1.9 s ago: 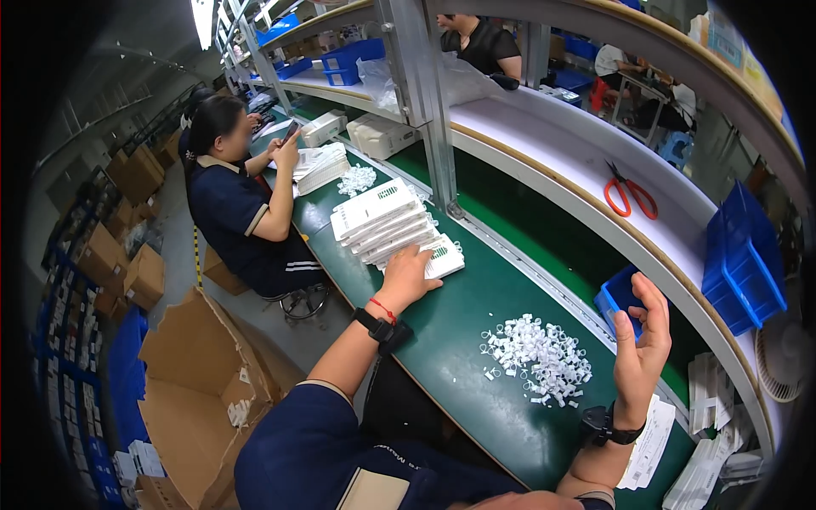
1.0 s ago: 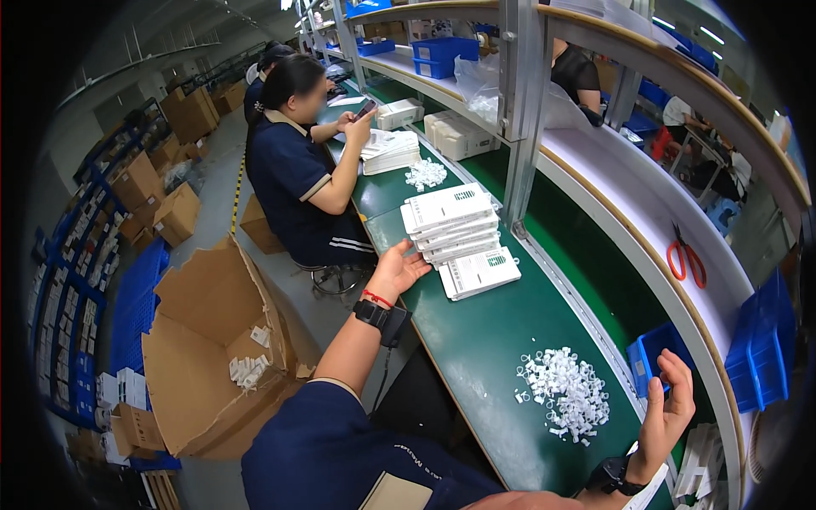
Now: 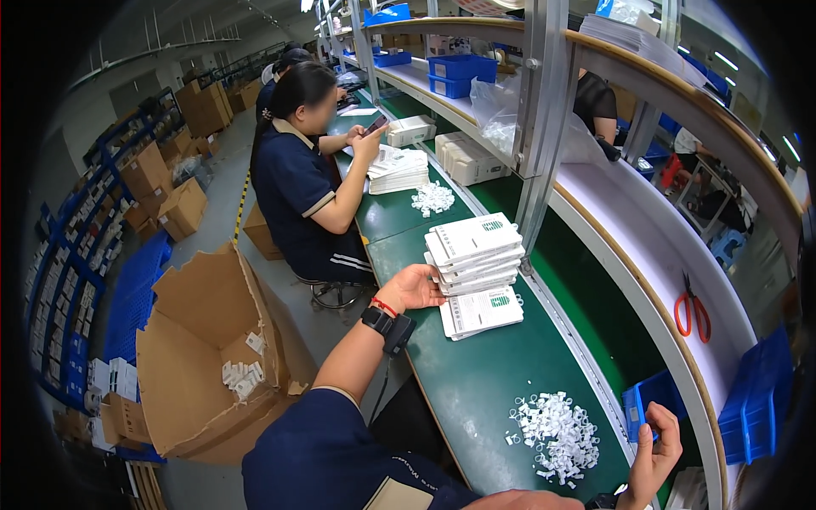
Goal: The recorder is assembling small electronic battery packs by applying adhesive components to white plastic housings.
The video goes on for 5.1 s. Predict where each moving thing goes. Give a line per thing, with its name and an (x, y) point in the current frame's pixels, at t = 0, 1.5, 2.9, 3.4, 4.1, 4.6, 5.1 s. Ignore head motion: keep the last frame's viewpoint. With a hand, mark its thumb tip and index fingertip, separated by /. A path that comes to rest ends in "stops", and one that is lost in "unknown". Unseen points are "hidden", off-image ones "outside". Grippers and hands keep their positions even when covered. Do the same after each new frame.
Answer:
tall stack of white battery boxes: (474, 254) (229, 351) hidden hidden hidden hidden hidden
white battery box: hidden hidden (319, 347) (319, 347) (322, 345) (338, 346) (316, 303)
left hand: (437, 272)/(448, 278) (222, 347)/(227, 343) (365, 375)/(354, 366) (360, 384)/(357, 389) (346, 357)/(332, 365) (363, 357)/(342, 367) (351, 310)/(337, 316)
right hand: (647, 426)/(651, 412) (647, 444)/(652, 425) (425, 378)/(420, 348) (433, 380)/(424, 329) (482, 379)/(502, 383) (537, 407)/(540, 422) (489, 408)/(460, 393)

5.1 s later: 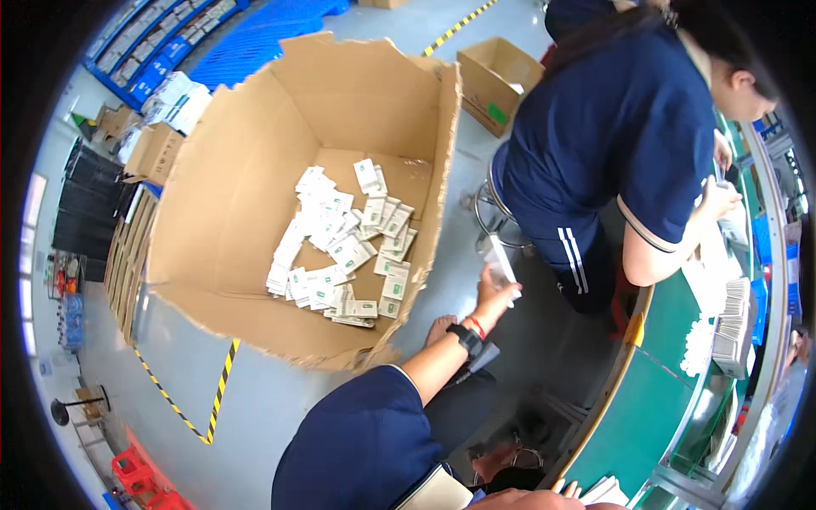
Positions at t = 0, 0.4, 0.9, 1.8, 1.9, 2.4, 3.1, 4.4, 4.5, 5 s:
short stack of white battery boxes: (604, 492) (604, 492) (604, 492) (612, 489) (610, 491) outside stops
white battery box: (500, 263) (310, 198) hidden hidden hidden hidden hidden hidden hidden hidden
left hand: (516, 288)/(492, 268) (373, 248)/(305, 203) (580, 491)/(631, 473) (590, 471)/(631, 450) (591, 466)/(633, 447) outside outside outside stops
right hand: (503, 470)/(503, 443) (511, 486)/(564, 466) outside outside outside outside unknown

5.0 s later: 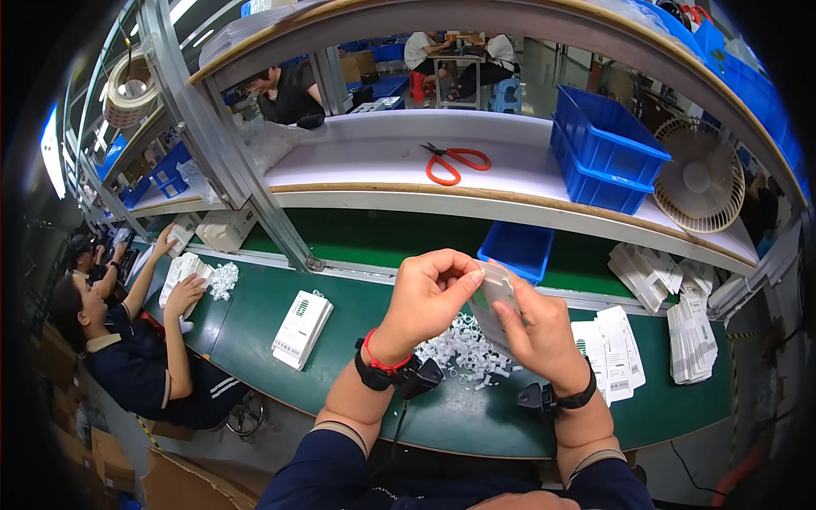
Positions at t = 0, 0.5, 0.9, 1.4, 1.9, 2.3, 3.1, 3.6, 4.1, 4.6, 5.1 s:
white battery box with green logo: (497, 310) (503, 314) (499, 314) (516, 331) (500, 342) (468, 294) (466, 330) (459, 341) (498, 303) (516, 294) (505, 327)
small white plastic hang hook: (482, 270) (493, 276) (497, 289) (528, 318) hidden hidden hidden hidden hidden hidden hidden
left hand: (480, 277)/(479, 273) (491, 278)/(488, 276) (498, 290)/(493, 288) (523, 329)/(521, 305) (519, 329)/(512, 300) (460, 268)/(451, 263) (386, 387)/(520, 268) (399, 431)/(512, 285) (462, 311)/(497, 272) (498, 314)/(514, 311) (498, 317)/(505, 323)
right hand: (499, 306)/(494, 264) (504, 315)/(502, 267) (518, 320)/(511, 286) (532, 318)/(542, 311) (545, 305)/(551, 300) (516, 310)/(510, 304) (492, 348)/(477, 331) (487, 366)/(509, 349) (510, 347)/(506, 341) (522, 321)/(510, 320) (530, 328)/(517, 324)

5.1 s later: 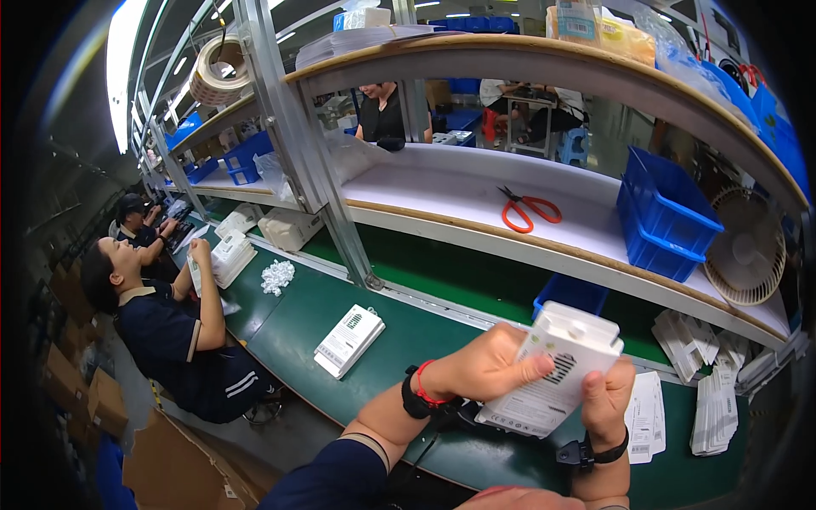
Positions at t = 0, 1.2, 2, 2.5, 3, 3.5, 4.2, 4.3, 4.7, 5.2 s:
white battery box with green logo: (553, 371) (553, 313) (557, 324) (550, 326) (542, 336) (570, 321) (564, 318) (563, 317) (555, 311) (352, 328)
left hand: (548, 361)/(552, 368) (563, 363)/(525, 256) (557, 364)/(560, 284) (546, 362)/(565, 287) (544, 367)/(582, 313) (534, 355)/(554, 282) (532, 356)/(540, 275) (532, 354)/(539, 274) (529, 348)/(528, 272) (359, 350)/(336, 321)
right hand: (575, 375)/(562, 371) (521, 366)/(531, 348) (597, 345)/(598, 292) (591, 351)/(589, 303) (583, 343)/(584, 328) (603, 318)/(604, 317) (578, 338)/(588, 303) (572, 339)/(586, 301) (570, 332)/(587, 286) (589, 331)/(587, 308)

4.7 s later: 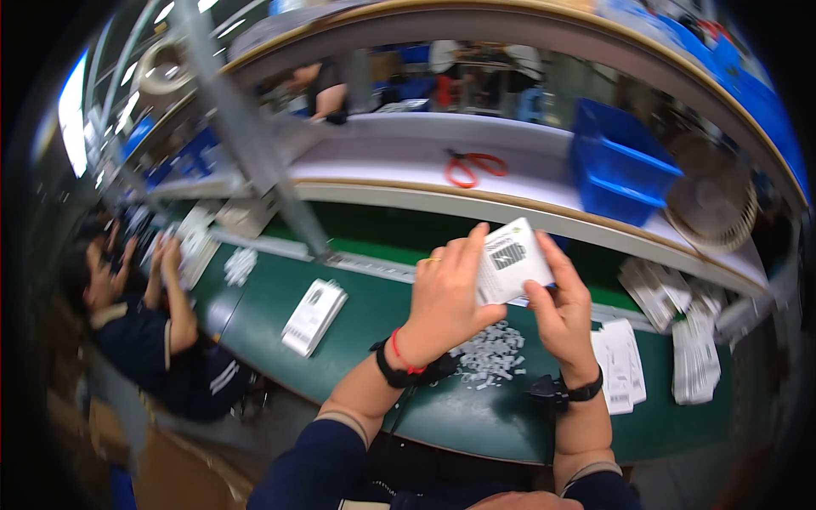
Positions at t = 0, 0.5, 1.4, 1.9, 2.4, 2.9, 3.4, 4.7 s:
white battery box with green logo: (507, 263) (319, 304) (315, 302) (313, 310) (309, 301) (302, 310) stops
left hand: (491, 303)/(479, 227) (329, 326)/(304, 299) (334, 325)/(301, 299) (327, 331)/(302, 306) (333, 318)/(306, 287) (450, 289)/(443, 283) (471, 336)/(468, 331) (477, 313)/(469, 312)
right hand: (529, 284)/(543, 237) (549, 281)/(544, 258) (539, 302)/(537, 289) (530, 311)/(528, 298) (567, 309)/(565, 293) (625, 335)/(645, 327) (604, 355)/(626, 338) (634, 340)/(638, 330)

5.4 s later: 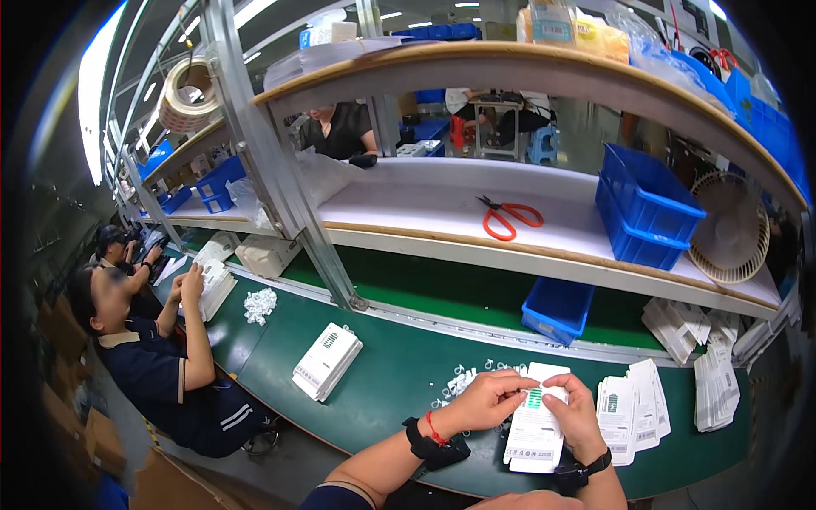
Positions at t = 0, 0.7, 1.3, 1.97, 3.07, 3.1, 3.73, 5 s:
white battery box with green logo: (538, 418) (528, 425) (528, 425) (510, 439) (532, 448) (532, 447) (550, 419) (531, 401)
small white plastic hang hook: (537, 386) (527, 401) (522, 403) (513, 397) (541, 406) (541, 407) hidden hidden
left hand: (522, 396)/(537, 382) (524, 405)/(528, 398) (522, 409)/(521, 402) (512, 398)/(508, 398) (536, 412)/(532, 406) (537, 415)/(535, 403) (541, 401)/(542, 360) (511, 402)/(550, 380)
right hand: (544, 397)/(543, 389) (531, 405)/(529, 401) (533, 407)/(534, 403) (518, 419)/(516, 405) (539, 405)/(546, 398) (540, 405)/(549, 398) (564, 386)/(549, 380) (538, 420)/(532, 417)

